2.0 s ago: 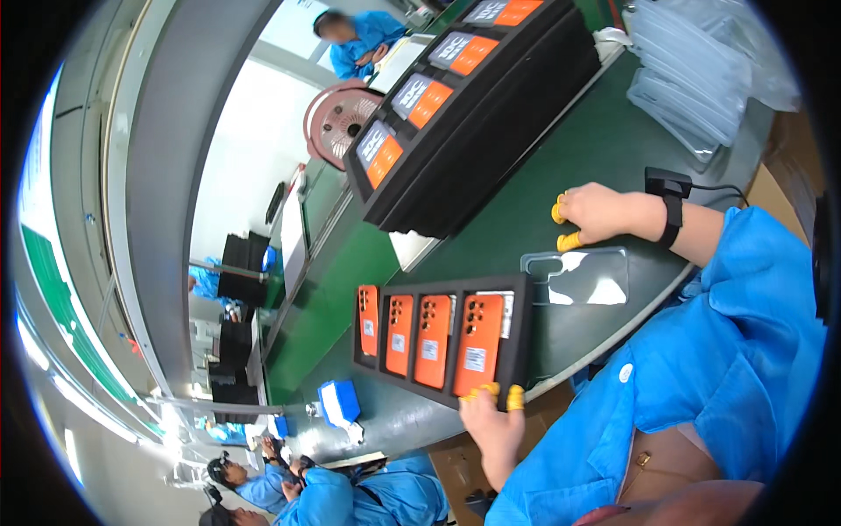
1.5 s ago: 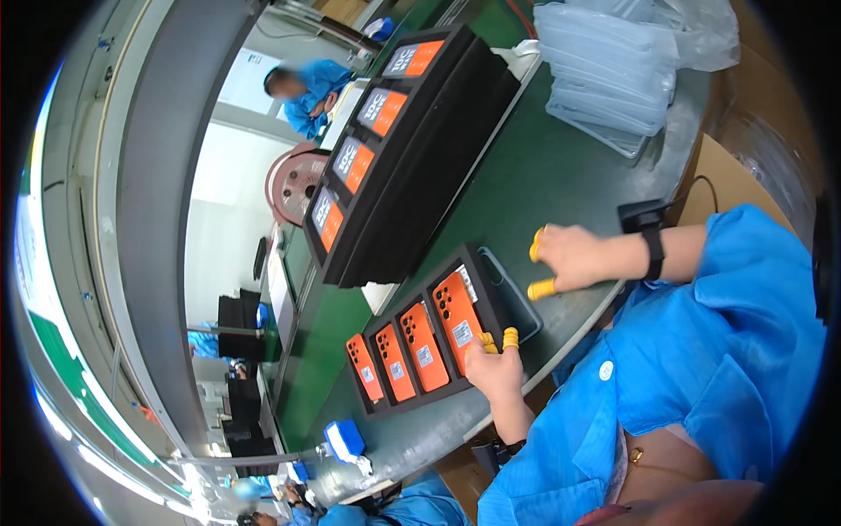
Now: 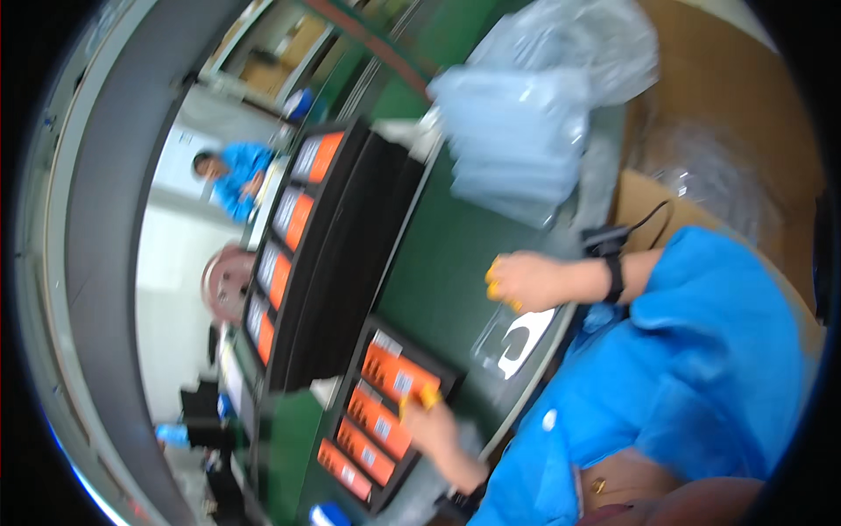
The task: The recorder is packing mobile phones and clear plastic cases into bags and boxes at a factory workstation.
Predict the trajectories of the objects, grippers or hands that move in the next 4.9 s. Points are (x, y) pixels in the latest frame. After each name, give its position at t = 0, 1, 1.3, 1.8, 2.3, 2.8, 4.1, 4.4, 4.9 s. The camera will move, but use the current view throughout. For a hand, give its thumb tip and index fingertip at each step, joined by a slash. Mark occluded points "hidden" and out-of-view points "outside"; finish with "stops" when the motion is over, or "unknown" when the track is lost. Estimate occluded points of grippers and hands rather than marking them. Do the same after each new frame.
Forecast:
orange smartphone: (401, 373) (408, 378) (472, 349) (515, 326) (478, 359) (487, 358) (379, 401) (378, 400) (391, 388)
clear plastic phone case: (515, 335) (515, 335) (515, 335) (509, 342) (485, 353) (493, 350) (389, 380) (386, 386) (398, 381)
clear plastic phone case: hidden hidden hidden hidden hidden hidden hidden (471, 105) (506, 349)
left hand: (431, 386)/(419, 396) (401, 401)/(399, 390) (506, 370)/(468, 359) (526, 374)/(466, 356) (503, 396)/(471, 375) (476, 389)/(469, 383) (426, 414)/(428, 398) (406, 403)/(417, 403) (397, 434)/(387, 450)
right hand: (515, 302)/(507, 296) (488, 329)/(476, 298) (479, 333)/(474, 314) (535, 341)/(495, 316) (512, 373)/(471, 315) (517, 340)/(501, 305) (447, 350)/(447, 301) (504, 111)/(495, 93) (538, 342)/(520, 328)

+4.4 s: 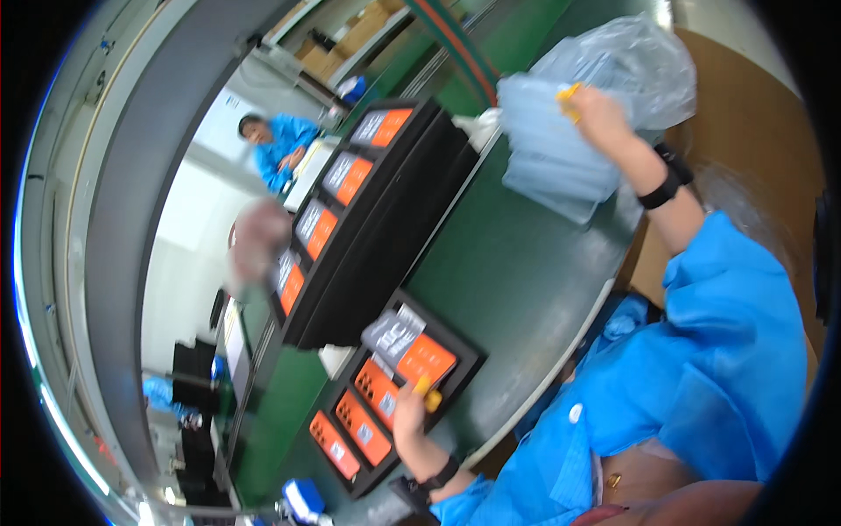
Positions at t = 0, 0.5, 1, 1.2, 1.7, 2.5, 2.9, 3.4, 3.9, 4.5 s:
orange smartphone: (410, 351) (428, 342) stops
orange smartphone: (381, 394) (381, 394) (390, 389) (382, 397) (487, 312) (511, 333) (499, 334) (493, 342) (506, 343) (477, 335)
clear plastic phone case: (545, 103) (540, 328) (537, 329) (537, 329) (537, 329) (519, 334) (505, 333) (497, 341) (511, 342) (479, 335)
left hand: (423, 375)/(434, 377) (406, 405)/(390, 422) (410, 405)/(392, 419) (384, 409)/(379, 408) (502, 357)/(483, 345) (492, 360)/(437, 352) (501, 365)/(466, 350) (487, 367)/(461, 355) (474, 368)/(480, 352) (524, 343)/(517, 343)
right hand: (571, 115)/(566, 98) (571, 327)/(556, 311) (541, 297)/(535, 291) (543, 297)/(535, 293) (492, 305)/(491, 297) (545, 360)/(500, 306) (524, 363)/(494, 293) (524, 366)/(491, 304) (529, 363)/(502, 303) (496, 363)/(484, 301)

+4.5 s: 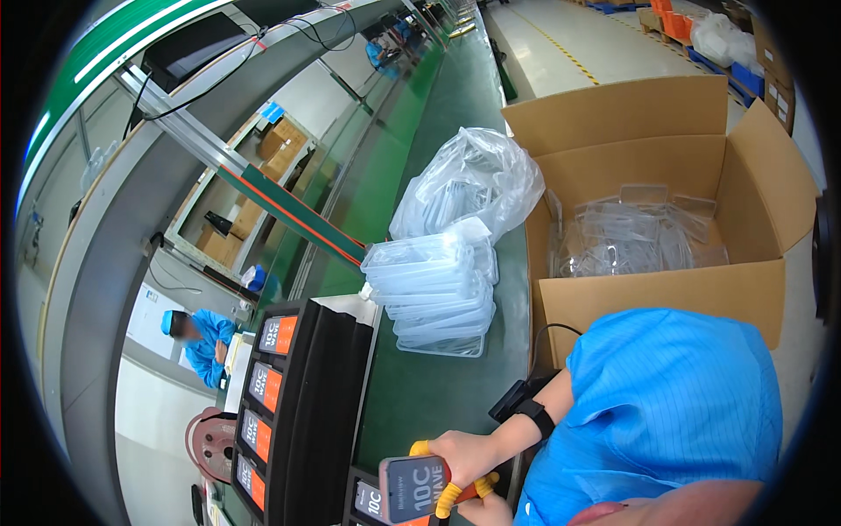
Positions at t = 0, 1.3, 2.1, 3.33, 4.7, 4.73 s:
orange smartphone: (434, 485) outside stops
orange smartphone: outside outside outside (423, 456) (486, 472) (480, 472)
clear plastic phone case: (434, 485) outside stops
clear plastic phone case: hidden hidden (419, 255) hidden (468, 454) (468, 454)
left hand: (477, 475)/(473, 476) outside outside (459, 479)/(421, 475) (454, 489)/(444, 481) (453, 489)/(444, 482)
right hand: (447, 509)/(416, 465) (471, 459)/(456, 435) (419, 272)/(421, 251) (435, 458)/(426, 445) (510, 465)/(493, 454) (507, 465)/(486, 456)

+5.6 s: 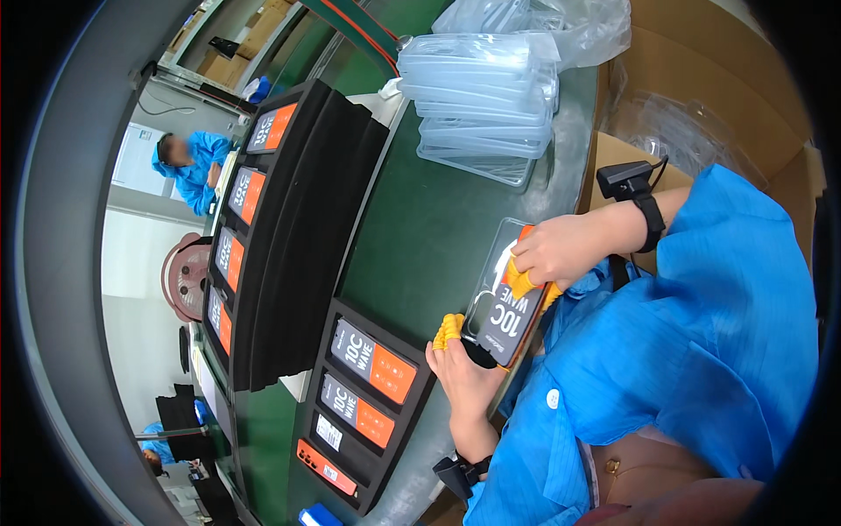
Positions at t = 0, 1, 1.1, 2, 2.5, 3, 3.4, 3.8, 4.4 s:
orange smartphone: (515, 300) (467, 334) (465, 332) (447, 330) (434, 364) (312, 446) (341, 450) (345, 444) (345, 444)
clear plastic phone case: (497, 287) (466, 336) (465, 334) (449, 331) (435, 365) (311, 448) (341, 450) (345, 444) (345, 444)
left hand: (509, 348)/(461, 318) (477, 358)/(449, 349) (471, 359)/(448, 352) (441, 365)/(431, 354) (463, 364)/(448, 352) (335, 467)/(341, 458) (344, 469)/(353, 464) (336, 468)/(333, 480) (317, 478)/(320, 467)
right hand: (553, 285)/(535, 280) (507, 344)/(455, 273) (498, 337)/(452, 276) (458, 339)/(454, 303) (443, 367)/(432, 345) (504, 276)/(502, 247) (503, 292)/(502, 270) (492, 113)/(489, 85) (492, 77)/(492, 58)

